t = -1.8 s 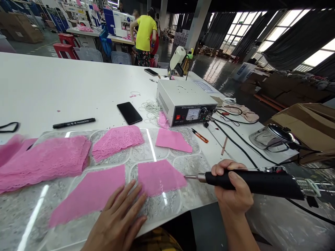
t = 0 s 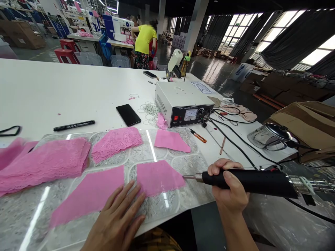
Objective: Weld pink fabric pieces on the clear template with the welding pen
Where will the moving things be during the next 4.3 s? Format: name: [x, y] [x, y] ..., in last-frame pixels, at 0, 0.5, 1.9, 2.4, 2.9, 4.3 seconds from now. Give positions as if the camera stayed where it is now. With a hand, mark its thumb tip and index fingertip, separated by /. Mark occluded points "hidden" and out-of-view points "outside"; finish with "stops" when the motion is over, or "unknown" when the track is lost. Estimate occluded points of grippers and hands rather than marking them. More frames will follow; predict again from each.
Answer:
black welding pen with metal tip: [249, 182] [254, 185] [255, 186] [229, 190] [204, 193] [204, 193]
pink lace fabric piece: [159, 177] [159, 177] [159, 177] [153, 173] [101, 189] [99, 194]
left hand: [139, 212]/[147, 194] [139, 211]/[147, 195] [150, 217]/[158, 208] [175, 181]/[174, 175] [67, 199]/[72, 198] [67, 215]/[68, 217]
right hand: [225, 172]/[225, 170] [232, 175]/[231, 172] [240, 173]/[240, 169] unknown

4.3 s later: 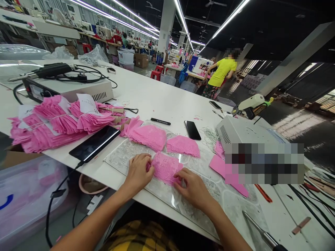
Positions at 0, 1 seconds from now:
right hand: [177, 183]/[174, 181] [180, 186]/[178, 191]

